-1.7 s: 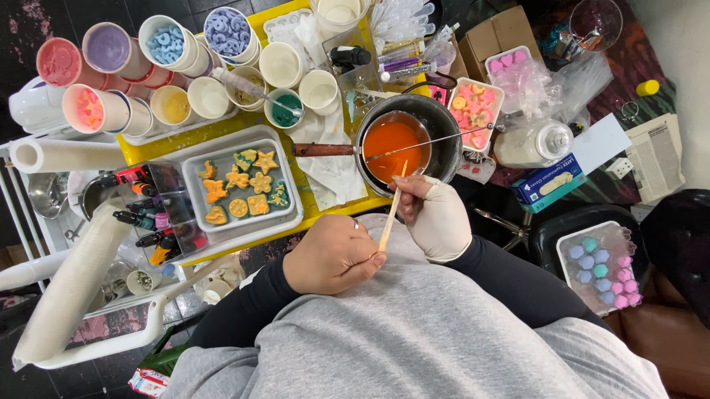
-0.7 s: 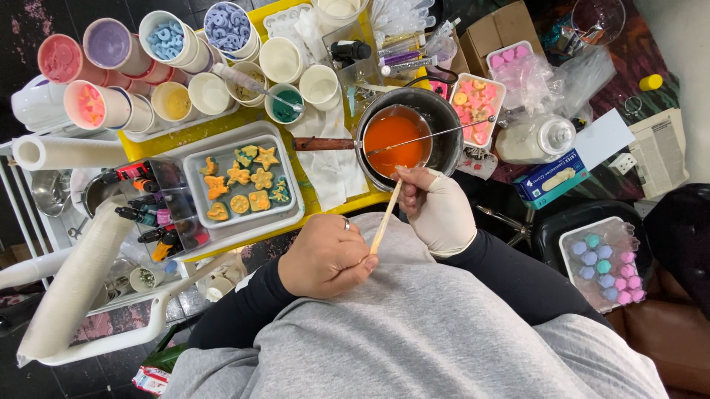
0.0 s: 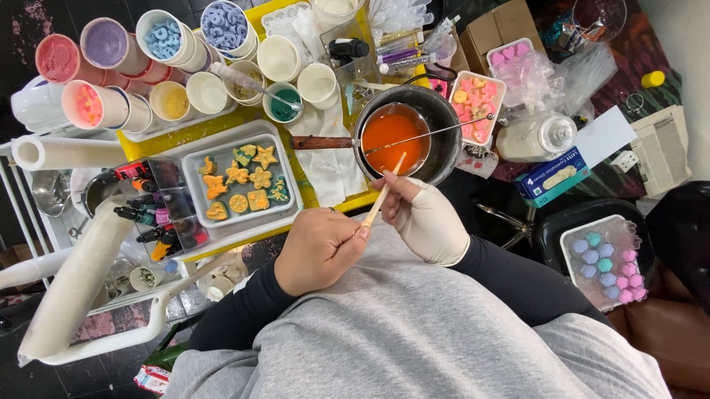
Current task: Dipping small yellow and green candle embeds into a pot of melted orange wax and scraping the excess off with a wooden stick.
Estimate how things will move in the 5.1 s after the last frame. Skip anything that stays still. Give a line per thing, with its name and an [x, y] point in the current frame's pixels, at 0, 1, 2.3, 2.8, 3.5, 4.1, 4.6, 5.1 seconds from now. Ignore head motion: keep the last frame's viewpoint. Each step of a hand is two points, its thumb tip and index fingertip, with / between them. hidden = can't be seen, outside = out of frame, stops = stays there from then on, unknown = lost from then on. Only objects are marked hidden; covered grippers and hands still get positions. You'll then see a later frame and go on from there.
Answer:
wooden stick: [383, 193] [381, 187] [433, 154] [431, 147] [430, 151] [432, 147] [436, 145] [446, 175]
yellow and green bell-shaped candle embed: [244, 154] [244, 154] [244, 154] [244, 154] [245, 144] [221, 144] [322, 187] [342, 184]
left hand: [367, 232]/[352, 247] [368, 220]/[351, 236] [277, 180]/[270, 195] [245, 162]/[228, 143] [251, 155]/[239, 140] [235, 157]/[213, 145] [325, 202]/[323, 180] [339, 196]/[340, 179]
right hand: [394, 174]/[376, 185] [383, 220]/[390, 186] [438, 155]/[442, 144] [447, 143]/[448, 136] [443, 151]/[446, 143] [455, 159]/[461, 151] [476, 155]/[464, 133] [475, 198]/[476, 182]

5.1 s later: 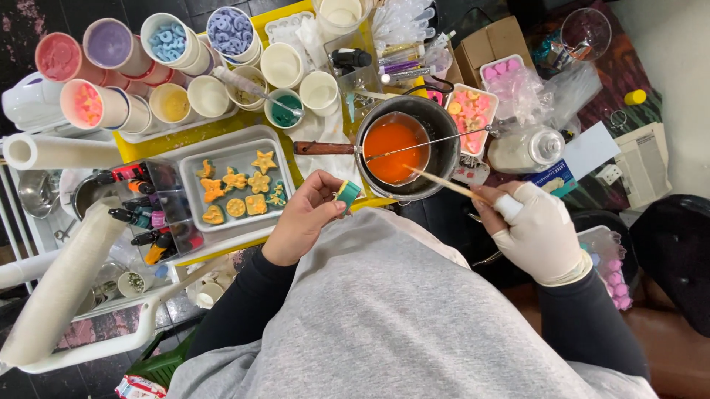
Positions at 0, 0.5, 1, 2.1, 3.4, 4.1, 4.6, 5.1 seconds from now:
wooden stick: [448, 184] [439, 187] [429, 170] [465, 177] [440, 154] [425, 159] [424, 162] [414, 160]
yellow and green bell-shaped candle embed: [347, 193] [356, 189] [343, 193] [342, 194] [338, 195] [332, 198] [338, 201] [336, 205]
left hand: [342, 204]/[342, 188] [348, 199]/[350, 185] [336, 202]/[339, 190] [339, 204]/[341, 189] [334, 204]/[337, 189] [336, 211]/[339, 179] [347, 217]/[345, 182] [363, 223]/[345, 184]
right hand: [476, 206]/[477, 191] [473, 208]/[471, 195] [445, 176]/[441, 166] [498, 196]/[488, 182] [454, 158]/[456, 150] [451, 172]/[449, 149] [466, 163]/[454, 148] [446, 171]/[443, 154]

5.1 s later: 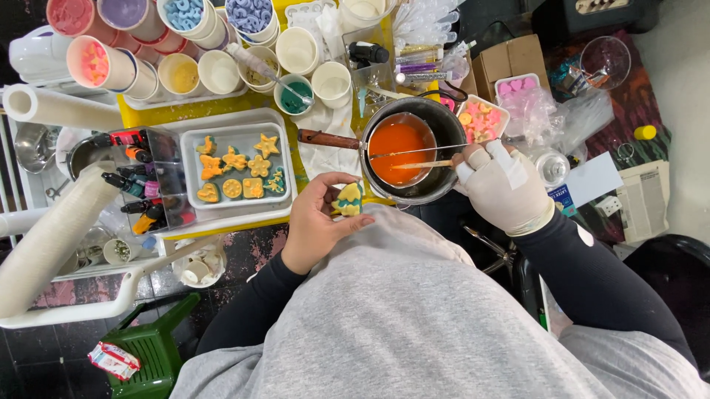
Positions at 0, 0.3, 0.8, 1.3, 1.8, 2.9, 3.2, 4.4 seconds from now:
wooden stick: [429, 164] [429, 162] [446, 161] [461, 159] [462, 161] [471, 165] [498, 165] [494, 151]
yellow and green bell-shaped candle embed: [348, 199] [344, 193] [351, 190] [350, 190] [350, 189] [345, 178] [345, 178] [384, 160]
left hand: [371, 221]/[357, 180] [373, 214]/[354, 170] [362, 206]/[351, 160] [364, 204]/[348, 165] [364, 204]/[349, 164] [357, 197]/[347, 153] [357, 195]/[346, 152] [389, 181]/[388, 130]
right hand: [460, 180]/[459, 162] [463, 174]/[457, 150] [463, 165]/[462, 153] [500, 157]/[494, 151] [497, 160]/[492, 158] [521, 160]/[505, 159] [561, 161]/[541, 160] [572, 146]/[546, 145]

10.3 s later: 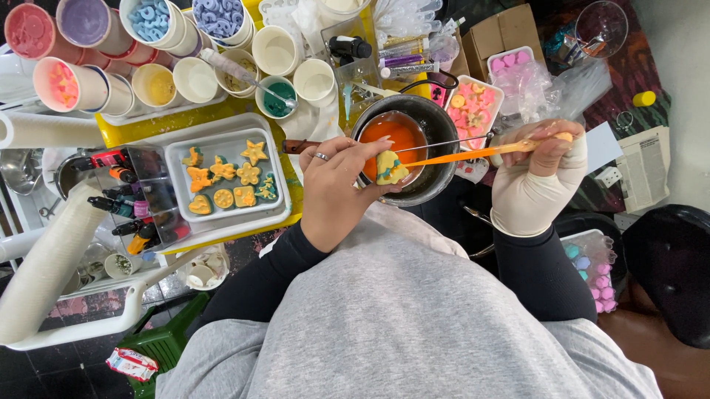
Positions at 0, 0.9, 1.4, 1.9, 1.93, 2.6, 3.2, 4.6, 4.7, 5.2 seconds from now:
wooden stick: [486, 152] [489, 150] [490, 151] [488, 153] [488, 153] [492, 150] [494, 152] [501, 162] stops
right hand: [561, 148]/[534, 147] [569, 147]/[541, 143] [571, 148]/[544, 143] [564, 149]/[537, 149] [564, 149]/[537, 148] [575, 146]/[546, 144] [574, 147]/[547, 143] [595, 160]/[562, 155] [597, 155]/[559, 156] [597, 153]/[556, 156]

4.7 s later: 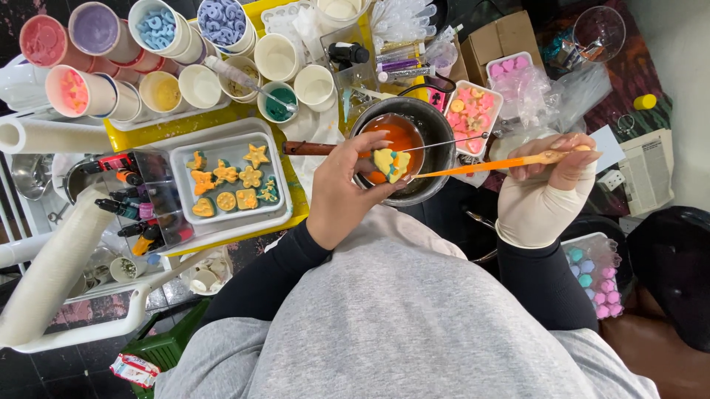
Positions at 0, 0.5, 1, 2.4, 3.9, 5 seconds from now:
wooden stick: [498, 164] [499, 166] [496, 163] [491, 164] [494, 166] [549, 162]
left hand: [403, 184]/[384, 135] [402, 194]/[396, 143] [392, 176]/[390, 138] [396, 178]/[389, 144] [396, 177]/[388, 142] [390, 180]/[400, 130]
right hand: [591, 157]/[554, 158] [591, 154]/[551, 158] [587, 168]/[555, 159] [568, 166]/[543, 159] [576, 168]/[546, 161] [658, 164]/[605, 165]

